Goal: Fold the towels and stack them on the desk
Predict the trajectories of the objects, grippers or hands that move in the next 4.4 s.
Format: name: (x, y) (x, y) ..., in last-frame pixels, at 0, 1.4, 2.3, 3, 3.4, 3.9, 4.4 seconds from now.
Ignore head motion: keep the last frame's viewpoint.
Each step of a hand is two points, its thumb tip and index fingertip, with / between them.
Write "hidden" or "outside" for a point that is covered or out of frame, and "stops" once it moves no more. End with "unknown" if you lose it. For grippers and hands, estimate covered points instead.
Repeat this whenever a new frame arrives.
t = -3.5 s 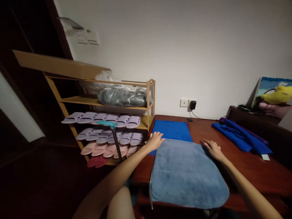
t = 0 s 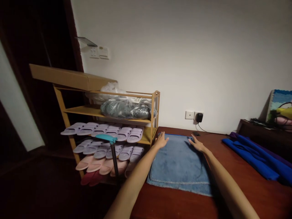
gray-blue towel: (179, 163) (180, 155) (180, 145) stops
bright blue towel with white tag: (251, 159) (251, 159) (251, 159) (240, 165) (223, 213) (213, 202) (204, 217)
left hand: (168, 138)/(165, 133) (171, 177)/(175, 162) (169, 156)/(170, 147) (169, 155)/(171, 147) (187, 169)/(188, 162) outside/(211, 214) (156, 202)/(167, 200)
right hand: (189, 140)/(191, 136) (193, 178)/(189, 162) (203, 157)/(201, 148) (238, 178)/(242, 180) outside/(215, 196) (232, 201)/(214, 179) outside/(220, 218)

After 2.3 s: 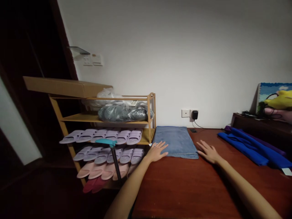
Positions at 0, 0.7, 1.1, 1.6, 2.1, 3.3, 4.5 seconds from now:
bright blue towel with white tag: (243, 149) (231, 154) (208, 190) (204, 186) (194, 198) (199, 210) (212, 176)
left hand: (168, 154)/(169, 145) (168, 153)/(169, 145) (184, 163)/(186, 157) outside/(206, 199) (157, 194)/(167, 191) (162, 180)/(171, 179) (188, 159)/(189, 158)
right hand: (200, 152)/(198, 143) (232, 167)/(236, 168) (223, 206)/(210, 182) (227, 187)/(210, 170) outside/(215, 202) outside/(218, 214) (233, 184)/(229, 184)

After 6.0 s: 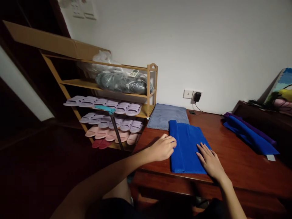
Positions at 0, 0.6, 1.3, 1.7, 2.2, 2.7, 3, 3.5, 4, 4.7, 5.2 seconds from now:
bright blue towel with white tag: (188, 147) (190, 150) (189, 154) (193, 155) (193, 156) (191, 154) (190, 155) (191, 154) (193, 155) (191, 155) (187, 156)
left hand: (172, 148)/(175, 151) (174, 155)/(178, 150) (160, 131)/(159, 123) (166, 129)/(166, 122) (185, 151)/(183, 139) (168, 142)/(172, 134) (177, 137)/(175, 126) (166, 182)/(176, 158) (163, 182)/(174, 158) (160, 186)/(171, 158) unknown
right hand: (197, 154)/(197, 145) (201, 158)/(202, 148) (201, 149)/(202, 140) (205, 151)/(207, 142) (200, 139)/(203, 133) (200, 139)/(203, 133) (200, 139)/(203, 133) (200, 138)/(203, 133) (217, 147)/(223, 150) (217, 148)/(218, 147) (196, 142)/(194, 141)

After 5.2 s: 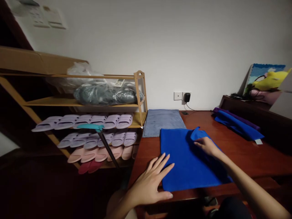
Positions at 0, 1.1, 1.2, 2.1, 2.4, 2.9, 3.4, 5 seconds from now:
bright blue towel with white tag: (190, 158) (190, 157) (191, 158) (190, 159) (192, 164) (191, 163) (196, 163) (193, 161)
right hand: (195, 142)/(193, 142) (211, 159)/(206, 147) (210, 159)/(206, 147) (220, 160)/(215, 148) (226, 154)/(221, 146) (208, 140)/(207, 133) (219, 141)/(215, 135) (238, 130)/(239, 132)

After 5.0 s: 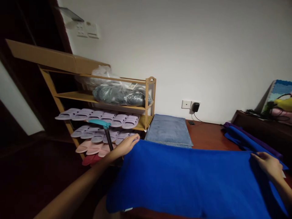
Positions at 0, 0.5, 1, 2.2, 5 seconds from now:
bright blue towel with white tag: (194, 180) (190, 171) (190, 167) (200, 172) (222, 170)
left hand: (139, 139)/(139, 142) (146, 130)/(144, 132) (150, 135)/(151, 131) (143, 182)/(150, 163) (190, 120)/(189, 115)
right hand: (253, 153)/(255, 156) (244, 146)/(246, 145) (227, 150)/(232, 144) (207, 192)/(203, 170) outside

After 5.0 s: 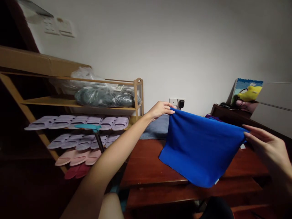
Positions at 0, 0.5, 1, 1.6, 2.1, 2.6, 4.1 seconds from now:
bright blue towel with white tag: (201, 146) (199, 130) (194, 126) (185, 121) (182, 129) (178, 146) (169, 154)
left hand: (175, 113)/(175, 109) (170, 102)/(168, 101) (165, 96)/(163, 98) (157, 94)/(155, 96) (145, 97)/(144, 96) (134, 104)/(131, 102) (152, 124)/(151, 124)

